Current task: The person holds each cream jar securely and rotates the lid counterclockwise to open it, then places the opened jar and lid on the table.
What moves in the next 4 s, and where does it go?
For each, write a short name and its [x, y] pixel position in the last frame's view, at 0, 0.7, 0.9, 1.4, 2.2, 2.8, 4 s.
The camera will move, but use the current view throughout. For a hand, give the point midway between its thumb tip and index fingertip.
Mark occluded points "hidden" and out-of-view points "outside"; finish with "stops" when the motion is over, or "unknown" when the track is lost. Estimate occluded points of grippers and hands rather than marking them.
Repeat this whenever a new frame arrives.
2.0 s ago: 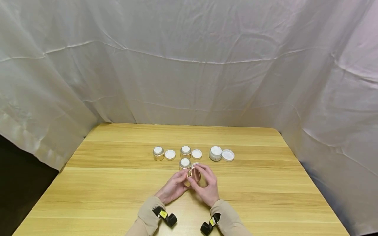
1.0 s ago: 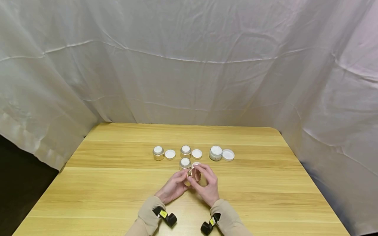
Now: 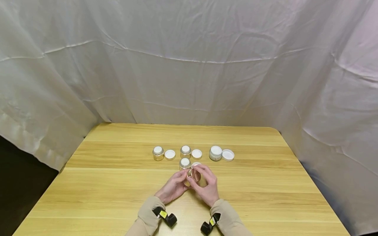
small gold cream jar: [189, 179] [191, 177] [190, 177] [186, 173] [178, 168] [162, 162] [153, 161]
gold jar lid with white inside: [194, 174] [200, 174] [200, 174] [201, 174] [195, 177] [188, 180] [176, 182]
left hand: [193, 171] [194, 171] [192, 170] [186, 167] [176, 163] [162, 159] [156, 161]
right hand: [191, 173] [199, 169] [200, 170] [202, 170] [195, 172] [186, 179] [176, 181]

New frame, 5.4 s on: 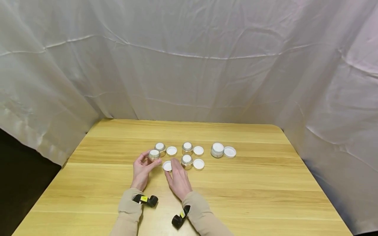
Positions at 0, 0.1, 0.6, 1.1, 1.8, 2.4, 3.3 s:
right hand: [169, 165] [169, 164] [171, 164] [172, 164] [175, 176] [192, 178] [212, 168]

